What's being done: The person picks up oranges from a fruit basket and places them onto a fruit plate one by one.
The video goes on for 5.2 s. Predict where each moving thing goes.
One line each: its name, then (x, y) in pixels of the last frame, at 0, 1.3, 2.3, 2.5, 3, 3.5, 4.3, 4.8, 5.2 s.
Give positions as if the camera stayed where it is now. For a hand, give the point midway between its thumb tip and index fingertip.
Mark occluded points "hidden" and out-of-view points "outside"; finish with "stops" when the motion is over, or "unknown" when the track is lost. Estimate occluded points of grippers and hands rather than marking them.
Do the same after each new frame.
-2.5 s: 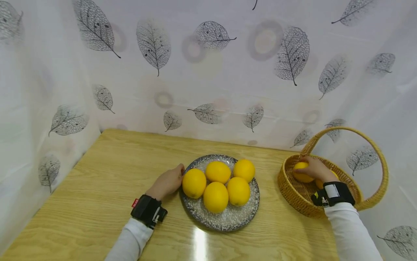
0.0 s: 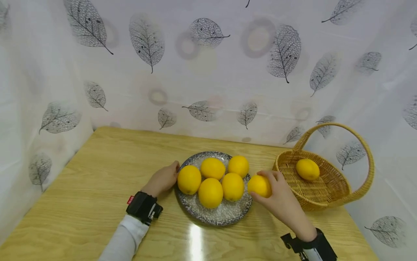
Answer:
yellow orange: (259, 186) (243, 188) (239, 183) stops
right hand: (254, 184) (238, 188) (237, 182) (237, 182) (238, 183) (239, 181) (246, 173) (255, 166) (261, 159)

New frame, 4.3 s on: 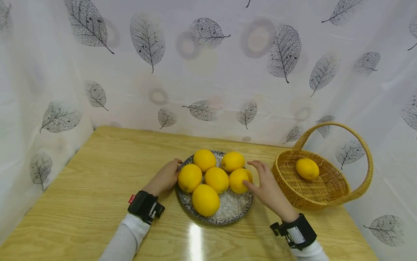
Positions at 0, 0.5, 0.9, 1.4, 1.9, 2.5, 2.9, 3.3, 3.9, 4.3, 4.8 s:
yellow orange: (307, 169) (307, 169) (307, 169) (307, 169) (307, 169) (307, 169) (307, 169) (306, 170) (300, 167) (295, 167) (294, 166)
right hand: (246, 172) (255, 165) (261, 159) (268, 156) (280, 155) (292, 154) (297, 153) (302, 156) (298, 163) (292, 165) (292, 164)

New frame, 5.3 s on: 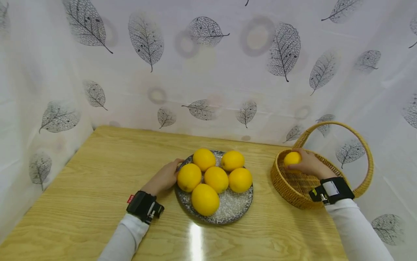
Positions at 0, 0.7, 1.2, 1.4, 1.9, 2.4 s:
yellow orange: (293, 162) (292, 161) (283, 170) (276, 177) (258, 191) hidden
right hand: (291, 159) (290, 158) (279, 166) (272, 173) (253, 188) unknown

